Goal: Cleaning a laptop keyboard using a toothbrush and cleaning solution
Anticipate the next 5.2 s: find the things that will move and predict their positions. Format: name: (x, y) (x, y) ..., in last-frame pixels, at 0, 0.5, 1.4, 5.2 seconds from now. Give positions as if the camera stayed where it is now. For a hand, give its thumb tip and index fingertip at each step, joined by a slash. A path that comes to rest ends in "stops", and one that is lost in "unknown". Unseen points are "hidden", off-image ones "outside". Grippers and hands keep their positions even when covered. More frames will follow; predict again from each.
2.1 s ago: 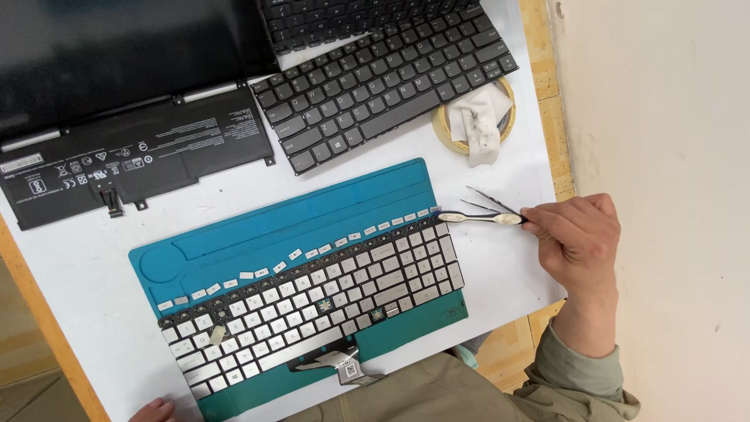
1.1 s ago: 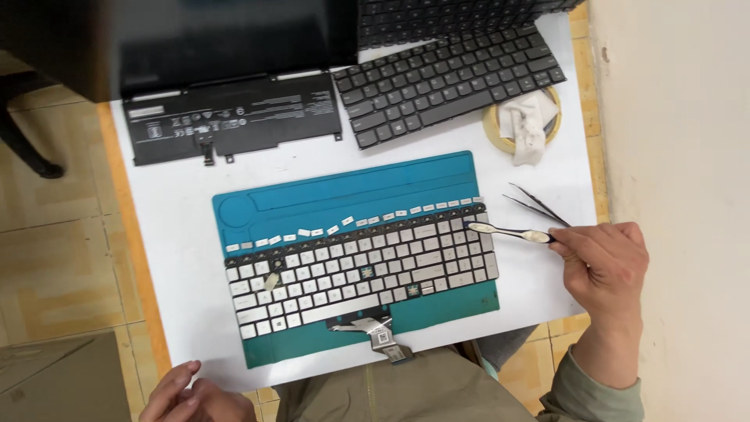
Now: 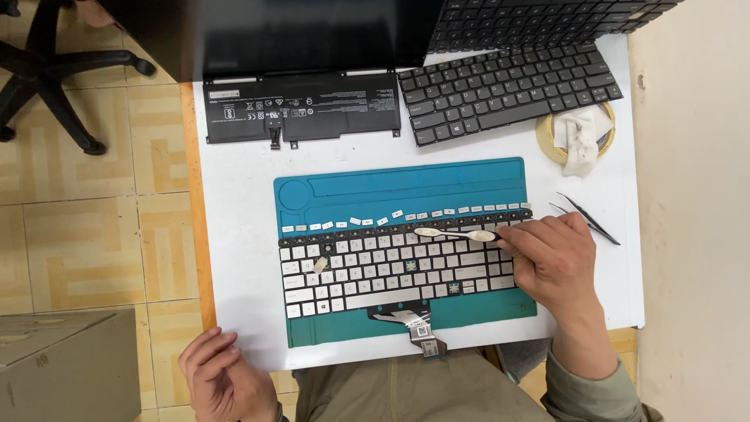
blue and white toothbrush: (487, 237) (488, 228) (486, 227) (653, 163)
left hand: (220, 345)/(241, 355) (221, 349)/(245, 353) (223, 346)/(245, 356) outside
right hand: (504, 229)/(499, 232) (511, 219)/(501, 224) (501, 219)/(497, 226) (630, 177)/(630, 182)

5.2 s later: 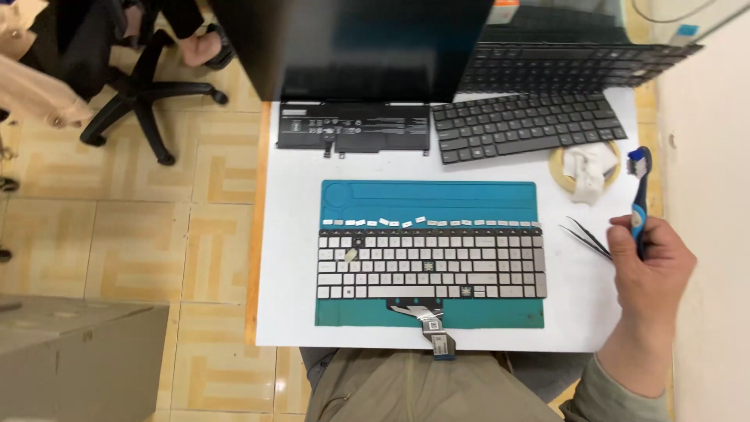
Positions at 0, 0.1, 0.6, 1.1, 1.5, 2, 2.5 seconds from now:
blue and white toothbrush: (639, 213) (638, 218) (647, 215) (602, 193) (599, 187) (604, 193) (617, 195)
cleaning solution bottle with yellow label and metal flip lid: hidden (98, 352) (562, 208) (572, 204) (577, 207) (581, 211) (605, 210)
left hand: (116, 373)/(43, 358) (162, 344)/(106, 316) (566, 245)/(552, 189) (558, 240)/(557, 188) (550, 236)/(574, 180) (566, 238)/(597, 188) (593, 214)/(599, 197)
right hand: (620, 225)/(621, 229) (604, 228)/(605, 239) (588, 241)/(613, 189) (581, 214)/(590, 183) (582, 222)/(595, 190) (590, 224)/(604, 190) (578, 223)/(593, 201)

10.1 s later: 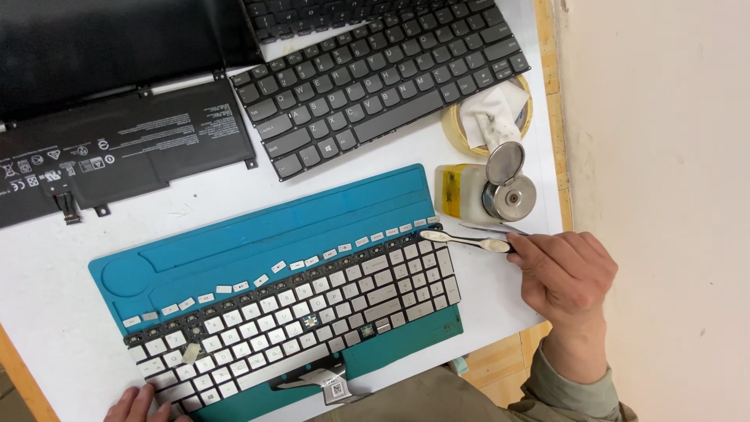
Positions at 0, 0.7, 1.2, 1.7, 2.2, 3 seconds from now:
blue and white toothbrush: (500, 246) (489, 245) (494, 248) (482, 251) (480, 247) (484, 243)
right hand: (514, 245)/(509, 241) (509, 240)/(502, 238) (511, 244)/(506, 241) (507, 245)/(498, 243) (500, 242)/(491, 238) (508, 237)/(496, 237)

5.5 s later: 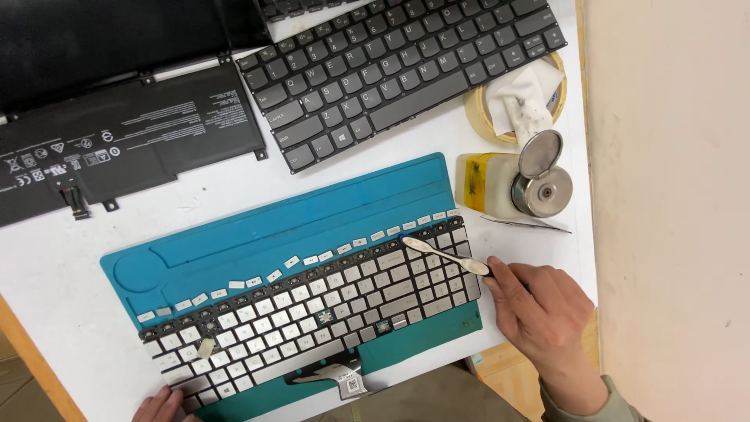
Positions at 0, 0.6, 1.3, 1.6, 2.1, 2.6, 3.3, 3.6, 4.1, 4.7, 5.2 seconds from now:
blue and white toothbrush: (479, 268) (489, 262) (474, 263) (481, 262) (432, 334) (294, 329) (428, 243) (421, 224) (433, 227) (429, 232) (400, 243)
left hand: (190, 410)/(176, 391) (196, 415)/(195, 403) (237, 393)/(185, 355) (235, 392)/(176, 358) outside/(307, 366) (273, 356)/(305, 305) (396, 277)/(458, 220) (390, 253)/(452, 200) (395, 250)/(468, 203) (390, 260)/(461, 209) (382, 252)/(427, 218)
right hand: (493, 275)/(493, 259) (508, 268)/(505, 253) (492, 266)/(488, 253) (500, 266)/(496, 252) (451, 343)/(447, 322) (518, 278)/(530, 265) (573, 270)/(569, 252) (571, 259)/(561, 245) (572, 260)/(562, 245) (569, 259)/(559, 245) (527, 228)/(614, 110)

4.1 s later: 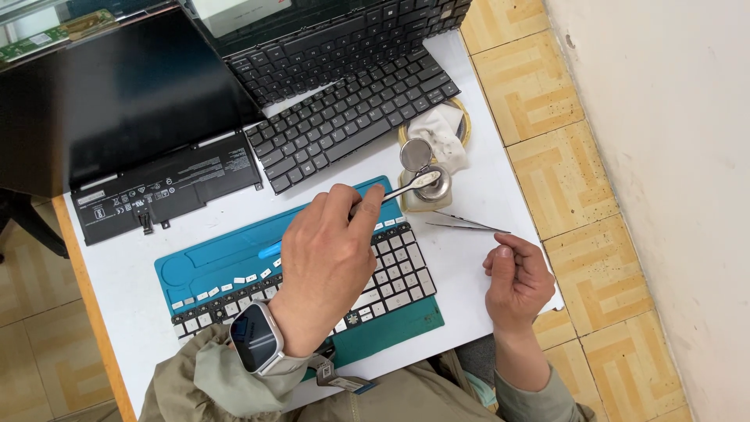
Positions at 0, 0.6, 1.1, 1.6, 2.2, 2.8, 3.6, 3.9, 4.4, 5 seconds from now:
blue and white toothbrush: (357, 210) (358, 215) (333, 220) (285, 279) (294, 286) (292, 284) (293, 285) (271, 298) (285, 292) (273, 292)
left hand: (337, 231)/(374, 188) (335, 240)/(373, 194) (324, 229)/(348, 200) (286, 277)/(296, 256) (289, 290)/(305, 269) (292, 284)/(301, 267) (297, 284)/(304, 270) (273, 296)/(284, 280) (288, 290)/(296, 275) (276, 291)/(287, 275)
right hand: (507, 248)/(499, 239) (504, 248)/(497, 238) (429, 208)/(436, 114) (481, 247)/(475, 252) (450, 289)/(440, 285) (445, 285)/(437, 280) (447, 283)/(438, 281) (447, 287)/(441, 284) (453, 281)/(448, 281) (457, 281)/(454, 278)

